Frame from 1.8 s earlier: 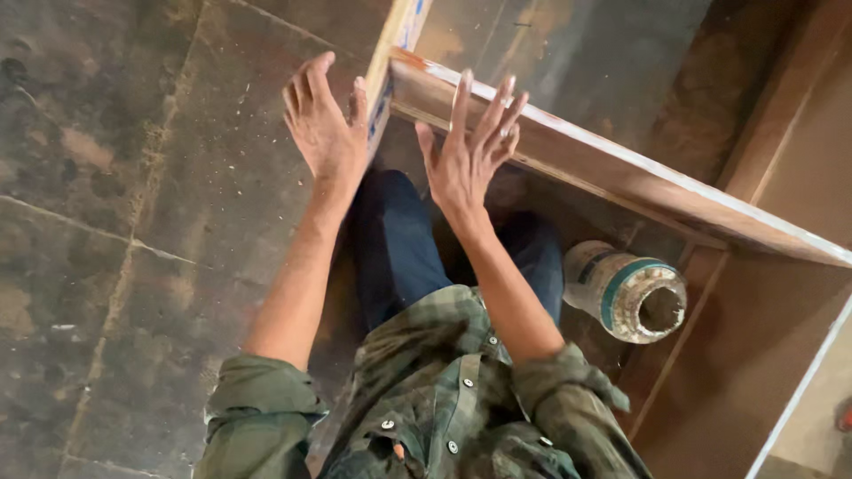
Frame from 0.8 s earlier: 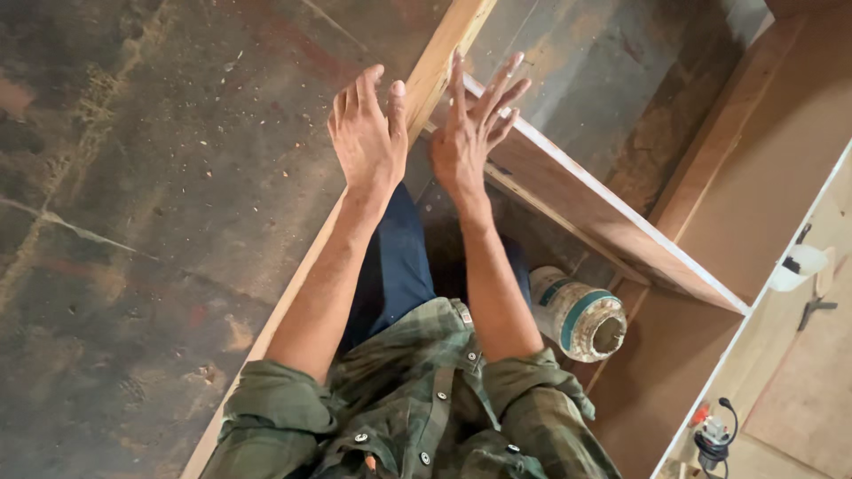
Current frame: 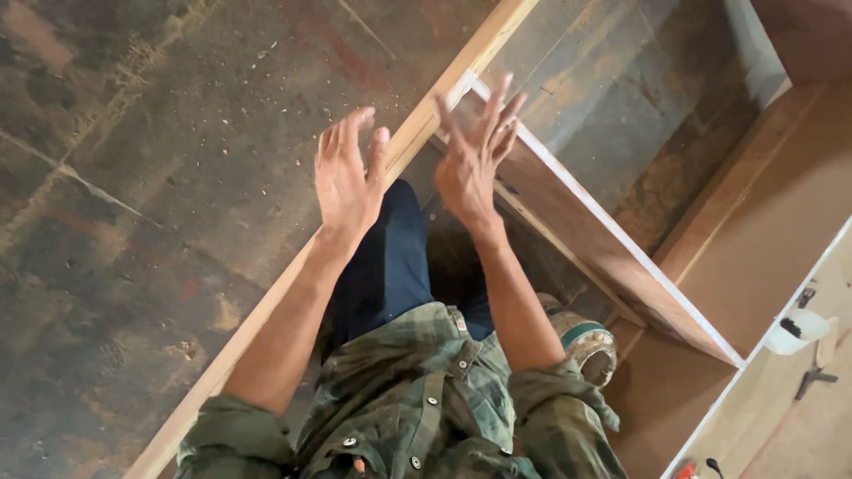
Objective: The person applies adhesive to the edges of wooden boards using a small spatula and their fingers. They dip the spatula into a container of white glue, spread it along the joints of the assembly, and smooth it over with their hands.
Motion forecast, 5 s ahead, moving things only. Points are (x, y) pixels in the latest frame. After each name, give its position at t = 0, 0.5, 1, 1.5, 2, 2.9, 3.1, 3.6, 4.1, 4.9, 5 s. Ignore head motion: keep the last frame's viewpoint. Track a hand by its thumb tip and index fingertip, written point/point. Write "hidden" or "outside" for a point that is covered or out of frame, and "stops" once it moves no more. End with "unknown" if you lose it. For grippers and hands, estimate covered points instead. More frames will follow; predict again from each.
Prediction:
left hand: (383, 132)/(369, 110) (374, 156)/(359, 136) (379, 160)/(362, 140) (423, 174)/(409, 148) (613, 385)/(614, 382) (620, 376)/(617, 372) (617, 377)/(619, 374) (608, 371)/(608, 371) (592, 372)/(588, 370) (578, 352)/(572, 344) (567, 347)/(561, 341)
right hand: (473, 151)/(443, 92) (436, 175)/(451, 124) (406, 179)/(448, 148) (435, 233)/(450, 176) (609, 422)/(635, 420) (596, 407)/(615, 401) (596, 400)/(624, 406) (583, 399)/(638, 409) (576, 405)/(630, 417) (598, 400)/(630, 391) (595, 393)/(625, 378)

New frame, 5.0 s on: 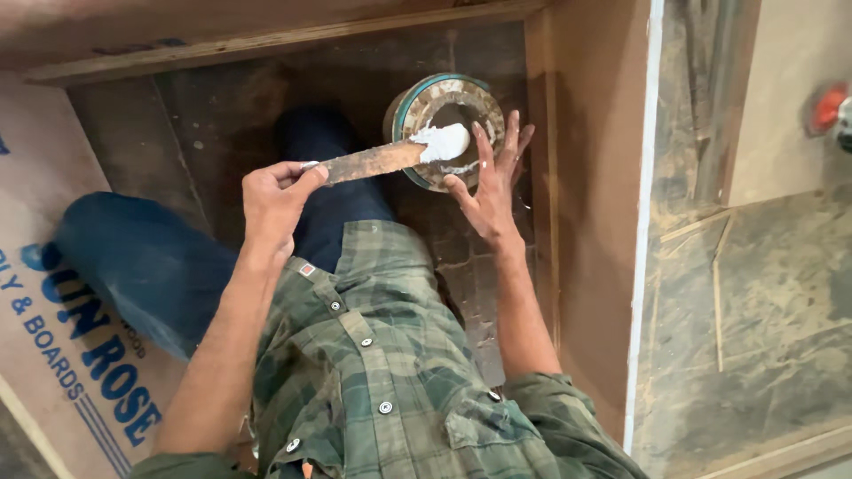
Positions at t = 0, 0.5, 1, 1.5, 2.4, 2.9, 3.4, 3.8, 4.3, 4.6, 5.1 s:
left hand: (323, 171)/(321, 168) (322, 167)/(324, 165) (418, 170)/(406, 165) outside outside outside outside outside outside outside outside
right hand: (442, 179)/(477, 123) (472, 167)/(489, 119) (504, 176)/(503, 162) (2, 180)/outside (16, 215)/outside outside (13, 245)/outside (38, 286)/outside (62, 329)/outside (85, 349)/outside (100, 396)/outside

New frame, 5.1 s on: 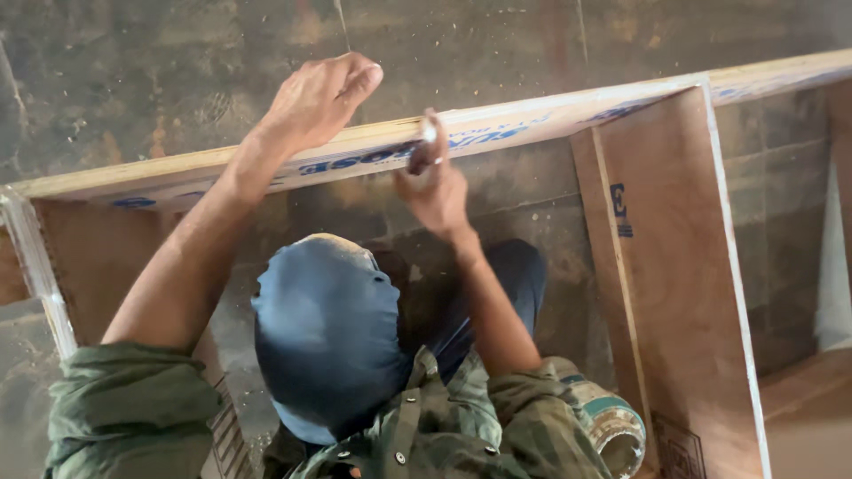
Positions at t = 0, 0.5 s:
left hand: (375, 74)/(365, 74) (317, 93)/(300, 90)

